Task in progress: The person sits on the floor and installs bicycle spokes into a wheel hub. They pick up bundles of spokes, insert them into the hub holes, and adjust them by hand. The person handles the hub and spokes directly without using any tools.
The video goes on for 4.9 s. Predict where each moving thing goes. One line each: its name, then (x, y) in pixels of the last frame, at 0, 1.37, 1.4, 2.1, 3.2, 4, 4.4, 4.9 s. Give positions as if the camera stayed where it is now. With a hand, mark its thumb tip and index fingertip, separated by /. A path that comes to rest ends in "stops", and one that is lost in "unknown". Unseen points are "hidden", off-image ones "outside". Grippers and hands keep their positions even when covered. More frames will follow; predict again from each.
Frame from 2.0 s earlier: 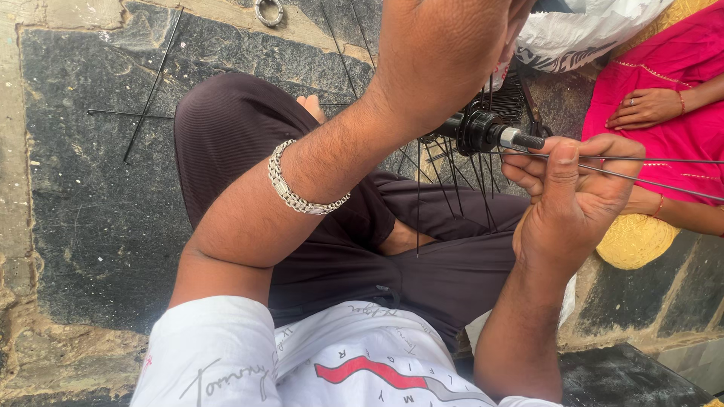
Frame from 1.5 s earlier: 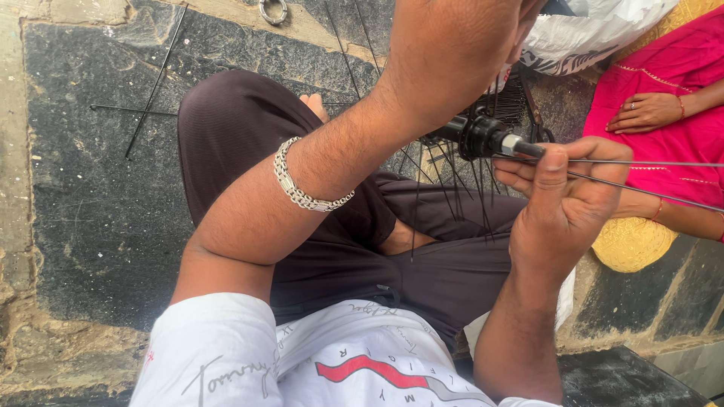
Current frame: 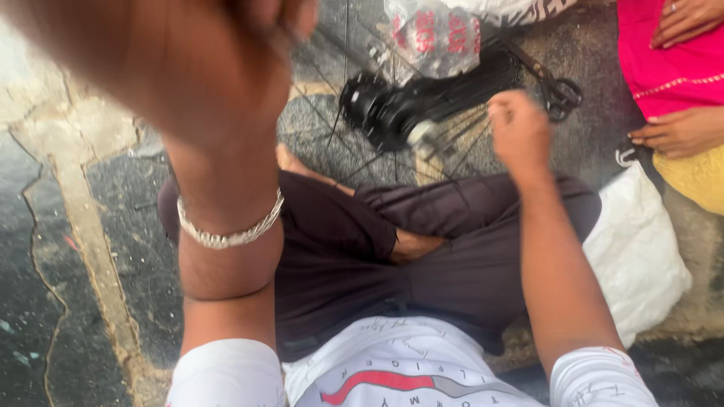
black wheel hub with spokes: (382, 115) (347, 162) (347, 163) (358, 163) (367, 192) (372, 190) (369, 193) (365, 180)
few black spokes: (481, 122) (645, 166) (651, 168) (598, 233) (512, 188) (511, 184) (499, 192) (478, 191)
left hand: outside/(168, 2) outside/(321, 49) outside/(326, 51) outside/(362, 42) (381, 15)/(461, 5) (397, 22)/outside (397, 22)/outside (435, 14)/outside
right hand: (493, 106)/(495, 100) (612, 133)/(601, 139) (618, 137)/(605, 143) (653, 296)/(613, 261) (478, 178)/(492, 156) (483, 175)/(488, 151) (472, 180)/(481, 155) (428, 155)/(433, 145)

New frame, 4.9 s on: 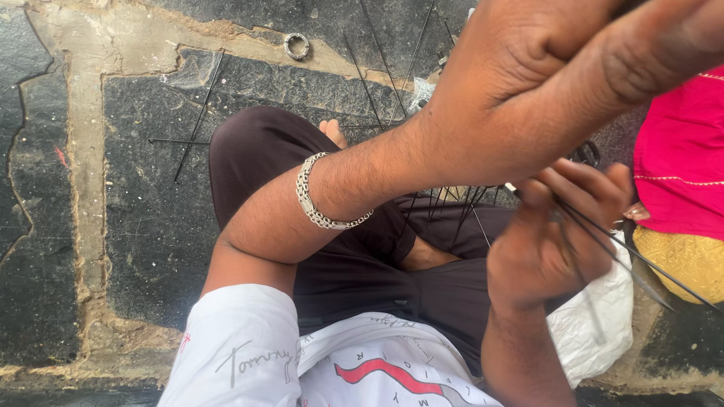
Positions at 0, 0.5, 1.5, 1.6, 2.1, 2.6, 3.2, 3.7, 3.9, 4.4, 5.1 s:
black wheel hub with spokes: (501, 176) (496, 165) (567, 189) (567, 184) (591, 173) (551, 168) (462, 143) (446, 129) (450, 133) (450, 135) (460, 137)
few black spokes: (568, 215) (638, 197) (601, 274) (597, 269) hidden hidden hidden hidden hidden hidden hidden
small bunch of black spokes: hidden hidden hidden hidden hidden hidden (539, 160) (639, 195) (613, 193) (604, 241) (580, 244)
left hand: (632, 48)/(699, 16) outside/(569, 68) outside/(481, 102) outside/(484, 109) unknown
right hand: (528, 172)/(529, 164) (654, 234)/(638, 204) (585, 248)/(571, 242) (574, 239)/(565, 233) (516, 176)/(539, 144) (486, 159)/(488, 155) (537, 163)/(543, 160) (619, 195)/(626, 190) (618, 198)/(610, 194) (580, 216)/(576, 204) (547, 208)/(547, 200)

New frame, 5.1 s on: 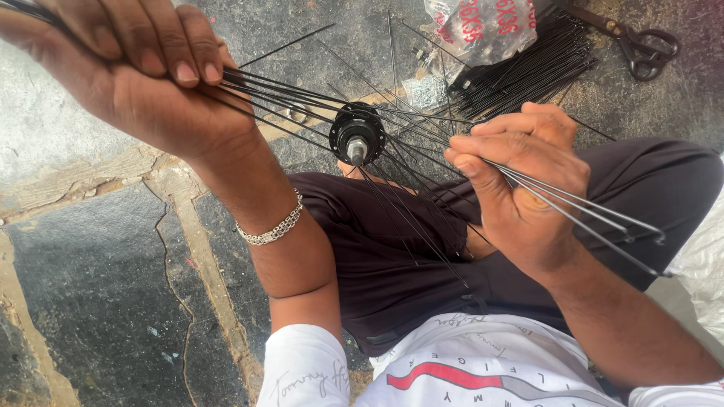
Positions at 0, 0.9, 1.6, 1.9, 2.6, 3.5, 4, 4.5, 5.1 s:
black wheel hub with spokes: (358, 135) (365, 142) (341, 152) (341, 155) (368, 140) (368, 139) (360, 146) stops
small bunch of black spokes: (515, 176) (591, 136) (573, 41) (657, 174) (645, 241) (642, 241) (473, 211) (539, 221) (524, 219)
left hand: outside/(125, 61) (87, 46)/(185, 61) (91, 85)/(213, 87) (89, 86)/(207, 92) (102, 53)/(205, 75) (136, 32)/(217, 69) (175, 45)/(255, 77) (128, 33)/(222, 75) (130, 57)/(234, 71)
right hand: (452, 158)/(455, 149) (550, 111)/(544, 122) (505, 77)/(502, 85) (660, 204)/(639, 194) (649, 271)/(660, 258) (645, 268)/(648, 252) (447, 203)/(452, 183) (494, 206)/(498, 197) (468, 193)/(468, 191)

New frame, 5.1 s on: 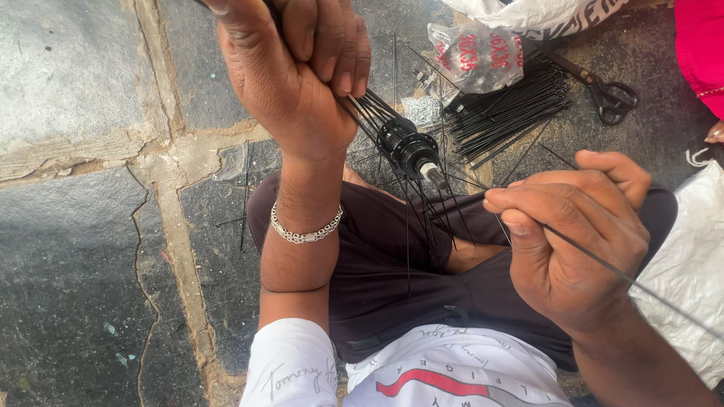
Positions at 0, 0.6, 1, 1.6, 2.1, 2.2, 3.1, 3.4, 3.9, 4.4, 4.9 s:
black wheel hub with spokes: (408, 147) (416, 147) (406, 138) (403, 115) (395, 126) (394, 132) (381, 174) (370, 177) (375, 173) (369, 180) (377, 196)
bundle of black spokes: hidden hidden hidden hidden (532, 112) (536, 101) (521, 111) (494, 136) (525, 138) (569, 152) (493, 178)
left hand: (217, 24)/(296, 57) (229, 22)/(305, 59) (196, 24)/(281, 62) (194, 34)/(278, 61) (211, 23)/(287, 62) (217, 16)/(289, 63) (439, 23)/outside (427, 16)/(421, 15) outside/(393, 2) (419, 21)/(415, 23) (486, 73)/(475, 42)
right hand: (504, 203)/(498, 202) (488, 181)/(482, 178) (548, 112)/(560, 76) (521, 135)/(521, 124) (546, 121)/(551, 116) (551, 120)/(552, 104) (501, 181)/(494, 171) (482, 192)/(474, 180) (533, 183)/(525, 174) (546, 172)/(561, 140) (433, 131)/(444, 119)

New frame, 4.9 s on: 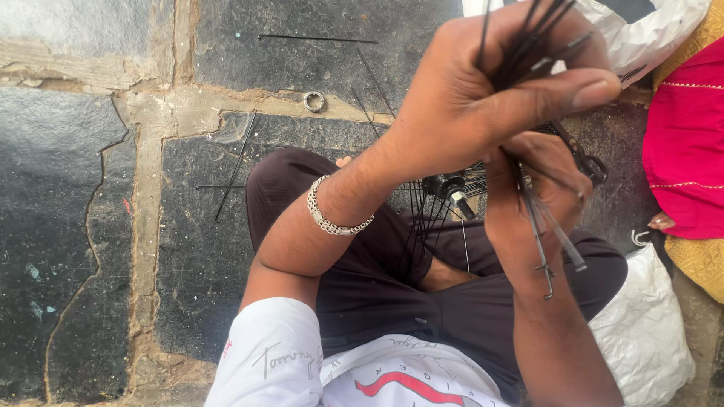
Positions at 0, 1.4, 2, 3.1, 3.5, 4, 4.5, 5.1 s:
black wheel hub with spokes: (442, 182) (436, 152) (438, 151) (438, 155) (442, 150) (447, 158) stops
bundle of black spokes: (527, 194) (570, 212) (588, 208) (584, 233) (546, 234) (524, 217) (541, 217) (614, 269)
left hand: (592, 97)/(585, 71) outside/(452, 43) outside/(446, 53) outside/(461, 49) outside/(472, 56) (467, 10)/(476, 61) (475, 7)/(481, 51) (484, 39)/(497, 28)
right hand: (484, 143)/(496, 135) (551, 210)/(563, 206) (572, 204)/(580, 200) (579, 255)/(576, 240) (519, 233)/(519, 239) (496, 198)/(502, 188) (521, 197)/(521, 197) (641, 329)/(615, 280)

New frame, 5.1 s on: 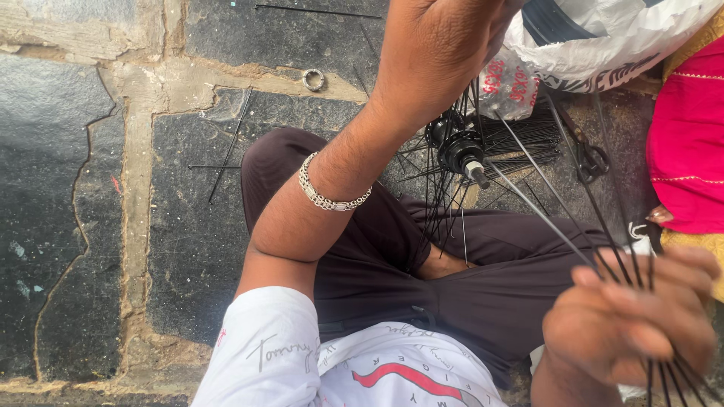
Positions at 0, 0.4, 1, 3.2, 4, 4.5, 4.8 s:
black wheel hub with spokes: (455, 142) (457, 145) (460, 148) (457, 142) (456, 138) (456, 135) (473, 137)
bundle of black spokes: (628, 277) (580, 257) (571, 230) (571, 262) (596, 217) (514, 162) (503, 168)
left hand: (502, 15)/(517, 2) outside/(523, 6) outside/(537, 17) (507, 20)/(510, 14) unknown
right hand: (654, 343)/(627, 287) (590, 260)/(557, 250) (574, 230)/(549, 229) (564, 258)/(547, 244) (558, 208)/(574, 196) (509, 176)/(521, 152) (499, 173)/(509, 166)

